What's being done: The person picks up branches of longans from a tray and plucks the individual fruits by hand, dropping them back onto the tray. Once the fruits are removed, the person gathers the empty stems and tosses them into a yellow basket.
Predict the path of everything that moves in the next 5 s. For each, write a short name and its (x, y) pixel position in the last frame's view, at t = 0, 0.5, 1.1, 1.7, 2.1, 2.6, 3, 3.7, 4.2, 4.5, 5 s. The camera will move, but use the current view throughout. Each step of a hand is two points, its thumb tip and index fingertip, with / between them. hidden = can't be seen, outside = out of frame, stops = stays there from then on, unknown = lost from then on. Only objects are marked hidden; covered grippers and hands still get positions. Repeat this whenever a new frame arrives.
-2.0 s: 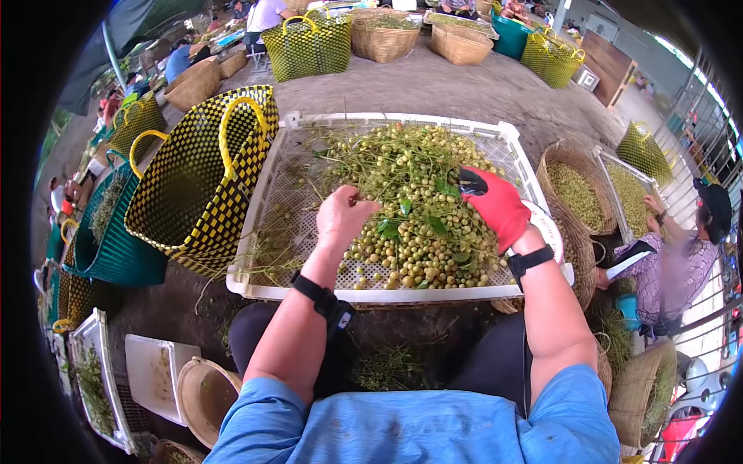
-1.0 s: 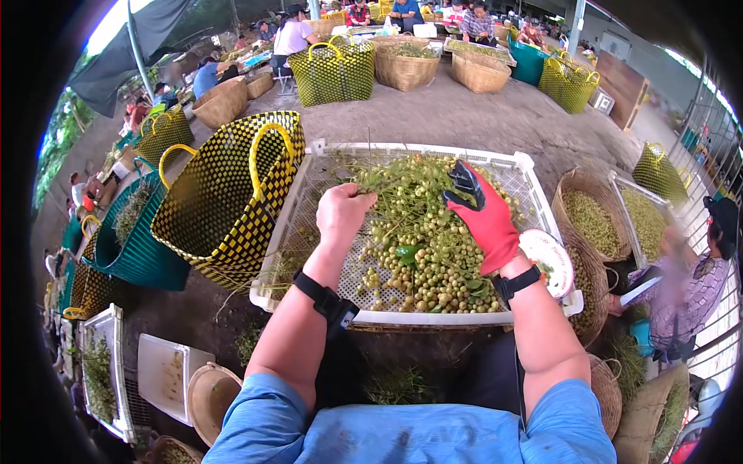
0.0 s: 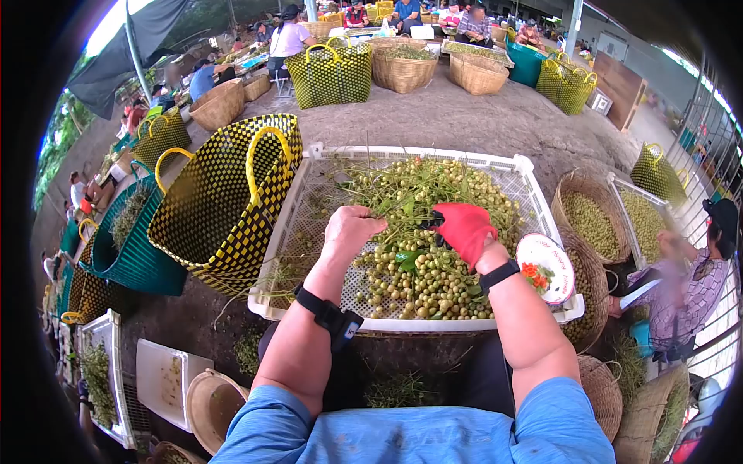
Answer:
leafy longan branch: (404, 209) (399, 193) (392, 198) (374, 201) (428, 364) (436, 357) stops
thin longan branch: hidden hidden hidden hidden hidden (366, 242) (363, 222) (391, 236) (399, 237) (370, 205) (376, 198)
left hand: (379, 223)/(370, 231) (372, 215)/(366, 220) (371, 213)/(366, 221) (355, 219)/(354, 225) (394, 359)/(400, 345) (347, 254)/(352, 251) (380, 233)/(385, 233) (388, 242)/(386, 240) (387, 237)/(388, 236) (361, 218)/(355, 212) (369, 214)/(363, 209)
right hand: (435, 223)/(435, 212) (422, 213)/(424, 190) (407, 239)/(408, 205) (429, 243)/(436, 243) (451, 242)/(448, 218) (434, 241)/(431, 215) (388, 252)/(388, 220) (422, 241)/(418, 228) (439, 230)/(436, 223) (436, 221)/(436, 203) (393, 265)/(390, 264)

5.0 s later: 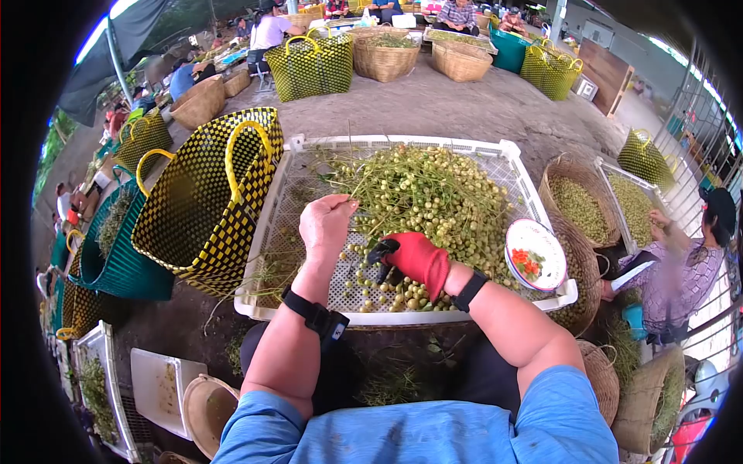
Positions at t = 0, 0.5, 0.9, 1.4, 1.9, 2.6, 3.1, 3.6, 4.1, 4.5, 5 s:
thin longan branch: (360, 188) (351, 186) (334, 188) (328, 185) (333, 202) (393, 339) hidden hidden hidden hidden hidden
bushy longan branch: hidden hidden hidden hidden hidden (369, 224) (361, 212) (323, 200) (317, 211) stops
left hand: (352, 205)/(346, 201) (352, 198)/(353, 199) (357, 199)/(350, 195) (346, 191)/(343, 194) (347, 214)/(349, 220) (404, 305)/(402, 292) (375, 243)/(370, 234) (332, 225)/(305, 214) (384, 243)/(374, 237) (340, 186)/(347, 181) (362, 223)/(364, 226)
right hand: (380, 258)/(377, 256) (460, 179)/(475, 160) (448, 185)/(457, 182) (403, 209)/(407, 177) (378, 249)/(372, 227) (460, 195)/(458, 195) (391, 292)/(393, 284) (410, 229)/(413, 222) (487, 195)/(487, 192) (477, 196)/(484, 176) (444, 217)/(446, 202)

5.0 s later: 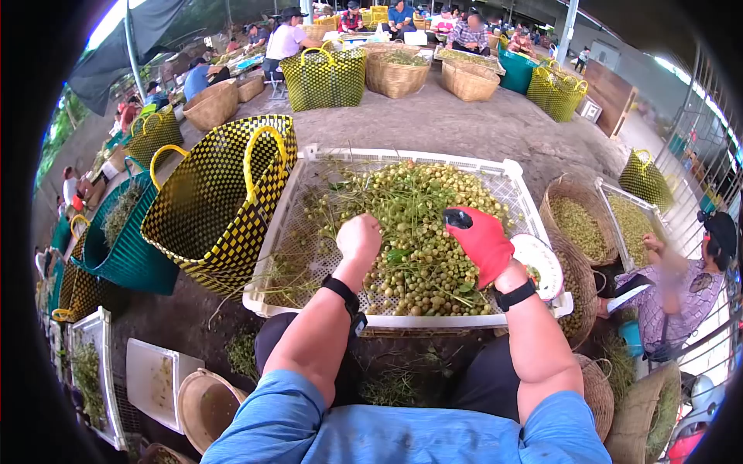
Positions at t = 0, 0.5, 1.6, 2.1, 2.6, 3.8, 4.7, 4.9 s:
long bare stem: (366, 211) (354, 178) (225, 188) (227, 226) stops
branch with green longans: hidden hidden hidden hidden (377, 220) (358, 178) (319, 210) (299, 234)
left hand: (372, 230)/(373, 233) (340, 186)/(353, 179) (283, 198)/(284, 196) (236, 236)/(234, 241) (386, 242)/(380, 235) (289, 180)/(288, 171) (230, 211)/(231, 203) (221, 232)/(223, 226)
right hand: (450, 226)/(451, 213) (456, 205)/(482, 158) (405, 232)/(396, 226) (388, 248)/(389, 241) (451, 204)/(453, 198) (453, 203)/(450, 179) (420, 244)/(421, 229) (426, 237)/(429, 223)

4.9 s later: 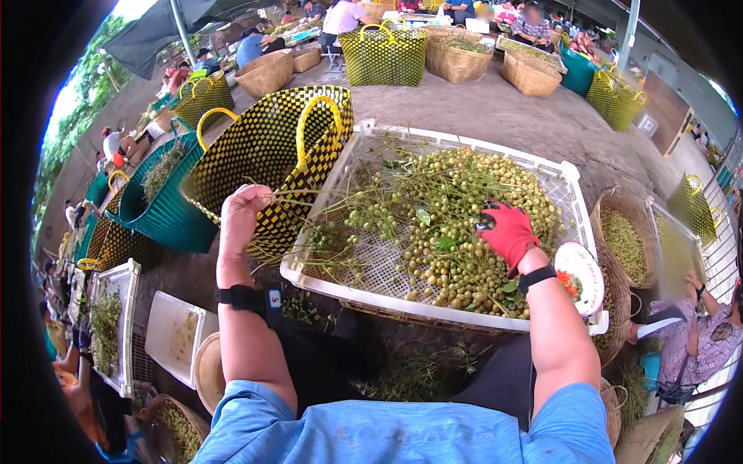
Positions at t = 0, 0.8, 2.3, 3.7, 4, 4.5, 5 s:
branch with green longans: (348, 209) (347, 224) (347, 224) hidden hidden hidden hidden
forked longan branch: hidden (434, 201) (453, 192) (458, 196) (459, 202) (458, 200) (453, 199)
left hand: (266, 198)/(269, 192) (409, 240)/(402, 217) (441, 203)/(446, 184) (426, 206)/(425, 197) (424, 203)/(423, 196) (416, 200)/(416, 194) (416, 200)/(416, 192)
right hand: (479, 230)/(484, 215) (446, 265)/(438, 237) (483, 223)/(487, 208) (497, 214)/(499, 206) (499, 217)/(493, 214) (520, 188)/(497, 201) (492, 217)/(499, 217)

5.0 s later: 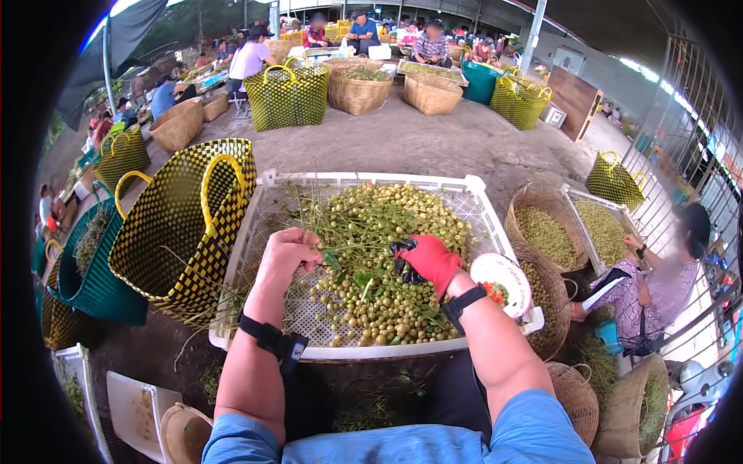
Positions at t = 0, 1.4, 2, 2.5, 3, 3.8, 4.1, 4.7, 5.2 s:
forked longan branch: (354, 241) (396, 246) (361, 252) (347, 259) (345, 263) (357, 266) (366, 263) (429, 280) (422, 282)
left hand: (316, 253)/(314, 244) (387, 273)/(384, 264) (370, 257)/(368, 253) (363, 249)/(363, 250) (358, 244)/(358, 244) (357, 234)/(362, 245) (378, 243)/(384, 254) (448, 283)/(452, 284) (438, 274)/(442, 274)
right hand: (395, 252)/(404, 249) (380, 269)/(374, 264) (379, 275)/(370, 266) (394, 256)/(380, 265) (391, 270)/(377, 271) (398, 296)/(391, 290) (413, 292)/(413, 295) (499, 285)/(502, 277) (471, 290)/(464, 264)

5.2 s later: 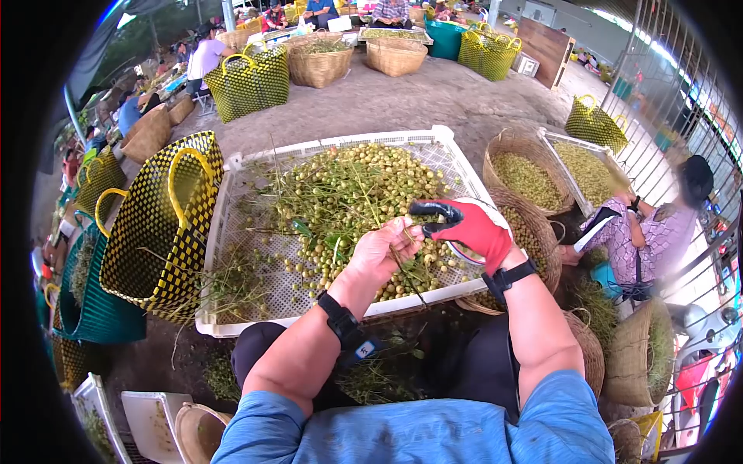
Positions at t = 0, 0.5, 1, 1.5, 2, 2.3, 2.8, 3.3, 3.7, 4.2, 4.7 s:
forked longan branch: (385, 232) (347, 238) (391, 355) (372, 357) hidden hidden hidden hidden hidden hidden hidden
slender longan stem: hidden hidden hidden (348, 223) (327, 201) (327, 203) (268, 182) (294, 199) hidden hidden hidden
longan sprig with leaves: hidden hidden hidden hidden hidden hidden (349, 236) (361, 228) (350, 205) (337, 202) (306, 207)
left hand: (401, 222)/(407, 221) (361, 224)/(372, 226) (357, 373)/(357, 365) (345, 241)/(342, 232) (299, 201)/(303, 198) (286, 207)/(290, 204) (260, 193)/(260, 200) (316, 219)/(305, 213) (342, 218)/(347, 194) (331, 215)/(335, 206) (272, 188)/(273, 185)
right hand: (436, 233)/(425, 206) (473, 215)/(477, 211) (410, 196)/(410, 177) (413, 183)/(418, 169) (366, 209)/(362, 191) (380, 204)/(381, 200) (385, 228)/(398, 217) (389, 219)/(396, 216) (365, 217)/(375, 217) (374, 183)/(361, 194) (380, 174)/(375, 181)

